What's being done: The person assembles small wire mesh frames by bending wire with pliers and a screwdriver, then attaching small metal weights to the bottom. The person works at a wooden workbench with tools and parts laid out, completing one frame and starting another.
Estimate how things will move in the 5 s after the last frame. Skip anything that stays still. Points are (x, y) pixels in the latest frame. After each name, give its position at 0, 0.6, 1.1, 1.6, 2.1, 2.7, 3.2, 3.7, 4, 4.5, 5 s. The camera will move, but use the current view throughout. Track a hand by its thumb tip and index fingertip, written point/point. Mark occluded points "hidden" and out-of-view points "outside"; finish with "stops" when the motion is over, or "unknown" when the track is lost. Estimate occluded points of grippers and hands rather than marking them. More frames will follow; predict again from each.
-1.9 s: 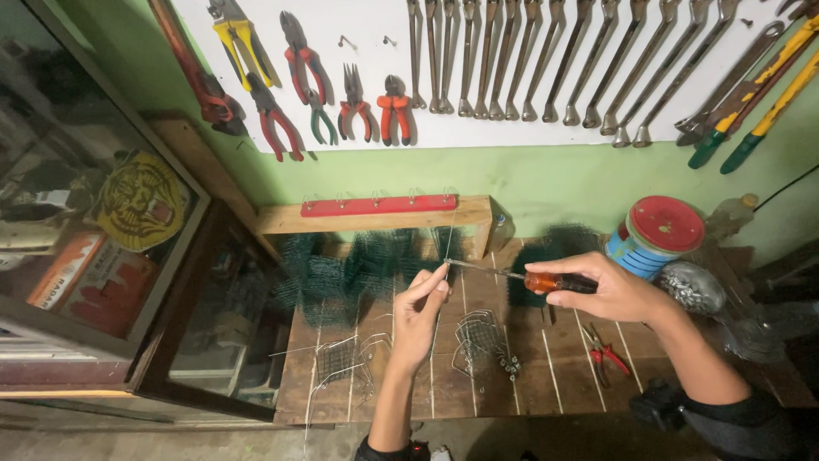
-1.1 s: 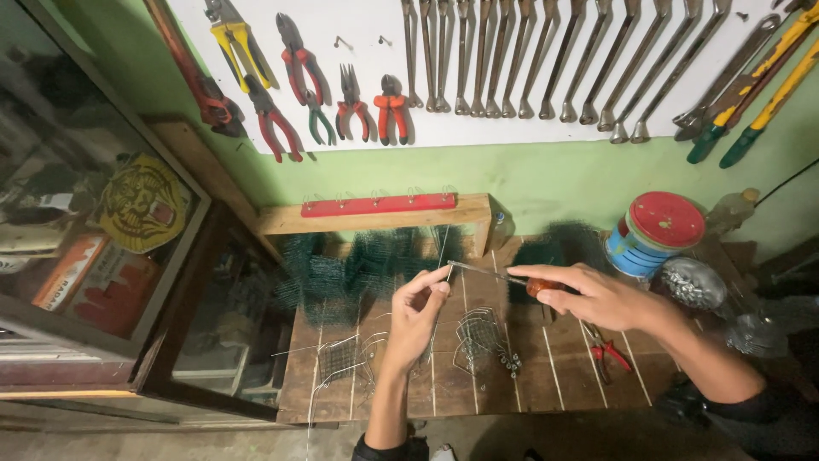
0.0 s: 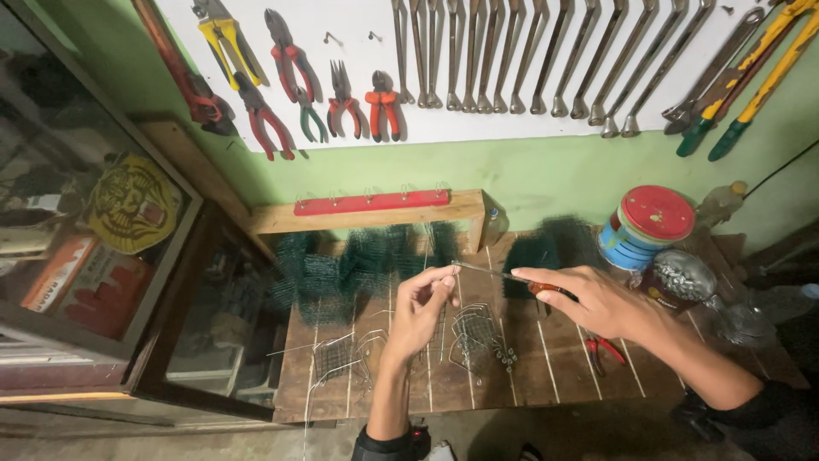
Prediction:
screwdriver with orange and black handle: (529, 284) (528, 287) (533, 286) (529, 298) (513, 284) (523, 283) (535, 278) (539, 267) stops
right hand: (539, 296)/(515, 268) (532, 306)/(510, 266) (539, 300)/(513, 275) (531, 316)/(507, 284) (532, 307)/(502, 274) (533, 301)/(496, 275) (539, 295)/(507, 262) (546, 286)/(523, 263) (544, 293)/(519, 269) (546, 288)/(537, 283) (541, 286)/(546, 269)

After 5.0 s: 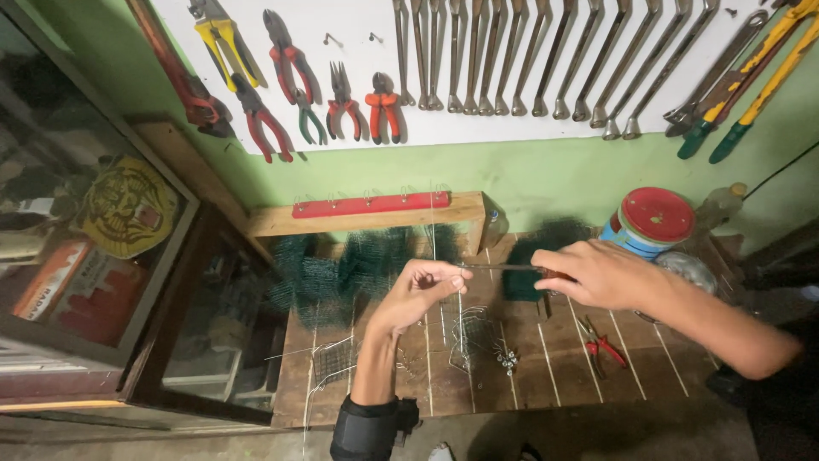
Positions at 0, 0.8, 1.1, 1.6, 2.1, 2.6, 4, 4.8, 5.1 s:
screwdriver with orange and black handle: (536, 269) (552, 277) (550, 268) (543, 263) (526, 268) (510, 271) (554, 316) (611, 350) (632, 336)
long bent silver wire: (457, 275) (470, 283) (469, 288) (467, 283) (472, 282) (470, 278) (475, 276) (513, 275) (527, 277)
left hand: (463, 284)/(469, 279) (474, 290)/(486, 284) (477, 293)/(487, 286) (478, 287)/(485, 285) (475, 277)/(481, 273) (471, 272)/(477, 263) (501, 300)/(486, 281) (518, 292)/(519, 269) (533, 296)/(530, 277)
right hand: (541, 286)/(546, 270) (562, 302)/(576, 302) (551, 286)/(578, 271) (536, 259)/(555, 263) (520, 252)/(534, 260) (505, 268)/(514, 268) (530, 310)/(530, 316) (599, 356)/(608, 346) (617, 356)/(624, 332)

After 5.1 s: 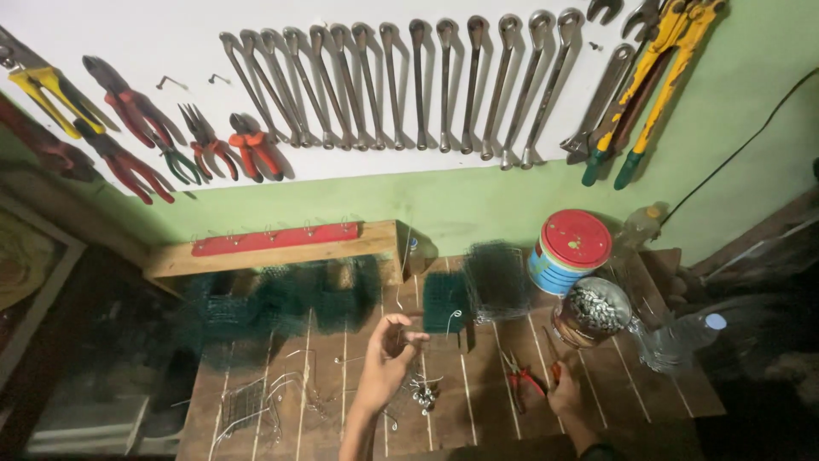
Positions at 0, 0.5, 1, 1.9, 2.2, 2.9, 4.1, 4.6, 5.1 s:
screwdriver with orange and black handle: (555, 366) (563, 401) stops
long bent silver wire: (409, 325) (423, 322) (418, 329) (421, 340) (420, 343) (425, 342) (422, 352) (441, 356) (449, 356)
red-handled needle-nose pliers: (520, 376) (520, 376) (526, 369) (506, 355) (503, 354) (503, 359) (522, 346) (525, 333) (521, 335)
left hand: (417, 344)/(411, 325) (430, 326)/(422, 298) (448, 348)/(414, 299) (451, 363)/(417, 308) (451, 367)/(416, 311) (447, 376)/(419, 312) (444, 375)/(409, 316) (460, 387)/(436, 326) (463, 392)/(444, 329)
right hand: (552, 384)/(558, 358) (523, 392)/(526, 377) (523, 364)/(527, 367) (525, 363)/(498, 332) (522, 367)/(499, 345) (523, 358)/(499, 347) (515, 348)/(507, 339) (494, 339)/(499, 331) (503, 348)/(505, 322)

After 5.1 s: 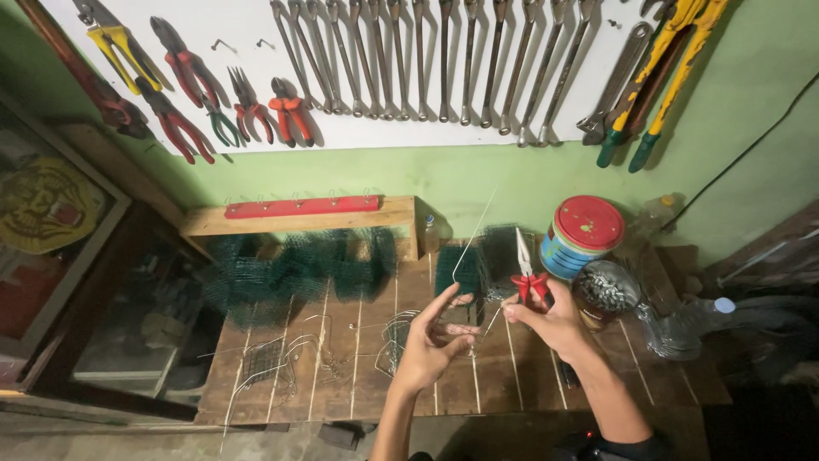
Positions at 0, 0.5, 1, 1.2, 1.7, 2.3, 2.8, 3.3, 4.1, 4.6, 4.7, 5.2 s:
long bent silver wire: (461, 310) (449, 301) (443, 297) (443, 297) (443, 296) (440, 298) (446, 303) (455, 306) (455, 302) (438, 300) (431, 301) (408, 287)
red-handled needle-nose pliers: (529, 282) (524, 288) (513, 313) (514, 311) (517, 308) (518, 304) (545, 281) (530, 281) (519, 272) (522, 291) (522, 306) (526, 340)
left hand: (472, 341)/(457, 283) (468, 325)/(442, 270) (465, 324)/(439, 268) (464, 323)/(438, 268) (465, 323)/(439, 266) (463, 322)/(432, 268) (470, 329)/(443, 274) (467, 333)/(460, 286) (464, 329)/(461, 285) (456, 330)/(433, 279) (454, 331)/(425, 276) (440, 306)/(396, 261)
right hand: (513, 308)/(516, 284) (517, 300)/(509, 290) (512, 325)/(507, 318) (513, 324)/(507, 316) (512, 319)/(516, 317) (512, 316)/(510, 310) (512, 297)/(520, 289) (502, 298)/(510, 292) (497, 295)/(505, 289) (523, 302)/(508, 312) (522, 318)/(513, 316) (521, 356)/(532, 351)

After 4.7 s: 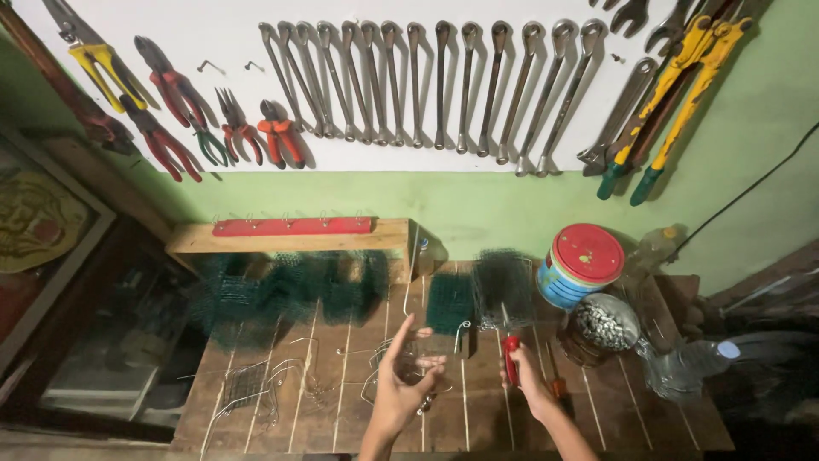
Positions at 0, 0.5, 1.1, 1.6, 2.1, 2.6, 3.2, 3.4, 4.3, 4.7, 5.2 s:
screwdriver with orange and black handle: (557, 379) (557, 379) (563, 388) (557, 398) (519, 365) (305, 283) (243, 269) (228, 271) (245, 328) (182, 368) (177, 372)
long bent silver wire: (416, 337) (392, 322) (359, 317) (343, 328) (325, 330) (341, 328) (337, 333) (334, 333) (308, 340) stops
red-handled needle-nose pliers: (511, 343) (516, 373) (504, 396) stops
left hand: (438, 370)/(410, 309) (424, 343)/(380, 294) (392, 329)/(341, 286) (366, 342)/(333, 303) (347, 345)/(314, 306) (356, 350)/(341, 306) (346, 365)/(344, 324) (341, 363)/(341, 326) (324, 361)/(304, 312) (315, 359)/(296, 314) (315, 359)/(298, 314)
right hand: (512, 351)/(503, 348) (512, 387)/(524, 382) (541, 405)/(556, 388) (563, 413)/(555, 413) (546, 379)/(549, 376) (394, 300)/(399, 277) (354, 292)/(361, 266) (347, 293)/(352, 267) (373, 333)/(382, 284) (385, 362)/(366, 328) (383, 361)/(363, 327)

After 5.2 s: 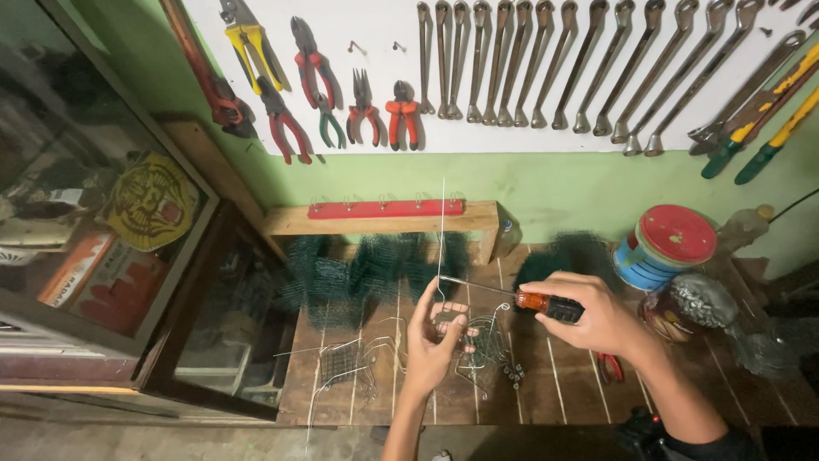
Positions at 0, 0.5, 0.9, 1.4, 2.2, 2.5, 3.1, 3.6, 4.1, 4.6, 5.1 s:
screwdriver with orange and black handle: (518, 298) (518, 299) (519, 299) (517, 299) (516, 300) (515, 300) (513, 301) (513, 305) (508, 316) stops
left hand: (462, 319)/(435, 277) (461, 318)/(434, 278) (463, 319)/(438, 278) (460, 318)/(435, 279) (463, 320)/(439, 280) (464, 320)/(439, 281) (458, 310)/(444, 284) (444, 299)/(450, 291) (431, 292)/(443, 293) (432, 293)/(441, 294) (431, 299)/(440, 300)
right hand: (540, 319)/(520, 286) (541, 318)/(523, 288) (540, 320)/(521, 290) (539, 320)/(521, 289) (537, 318)/(518, 289) (534, 318)/(516, 289) (535, 319)/(515, 292) (533, 321)/(513, 295) (517, 336)/(503, 303) (521, 340)/(503, 303) (530, 336)/(505, 306)

